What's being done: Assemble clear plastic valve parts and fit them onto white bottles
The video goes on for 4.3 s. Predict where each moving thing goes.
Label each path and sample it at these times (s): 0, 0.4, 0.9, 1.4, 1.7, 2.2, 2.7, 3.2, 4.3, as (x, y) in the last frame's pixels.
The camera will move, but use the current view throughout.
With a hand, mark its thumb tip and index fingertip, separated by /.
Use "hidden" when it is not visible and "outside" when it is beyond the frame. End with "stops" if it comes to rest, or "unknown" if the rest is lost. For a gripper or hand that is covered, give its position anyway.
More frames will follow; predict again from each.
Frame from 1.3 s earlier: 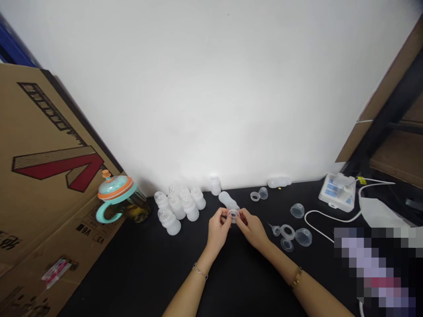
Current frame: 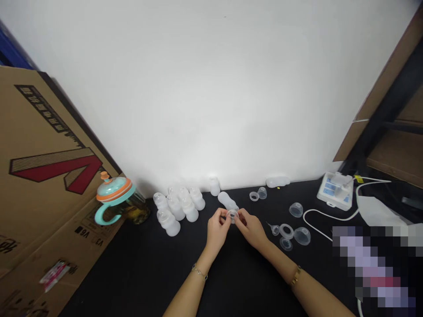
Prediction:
right hand: (235, 217)/(236, 220) (235, 217)/(235, 220) (235, 217)/(235, 220) (234, 218)/(235, 219) (234, 217)/(234, 219) (235, 216)/(235, 218) (234, 217)/(235, 220) (234, 217)/(235, 220) (236, 215)/(234, 210)

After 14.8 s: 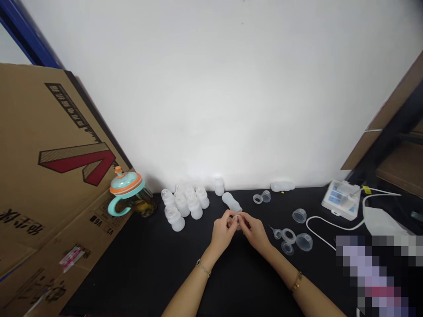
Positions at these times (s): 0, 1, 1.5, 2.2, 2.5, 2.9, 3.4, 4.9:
left hand: (237, 218)/(238, 221) (237, 218)/(237, 221) (238, 218)/(238, 219) (237, 214)/(236, 216) (237, 214)/(234, 218) (237, 214)/(238, 211) stops

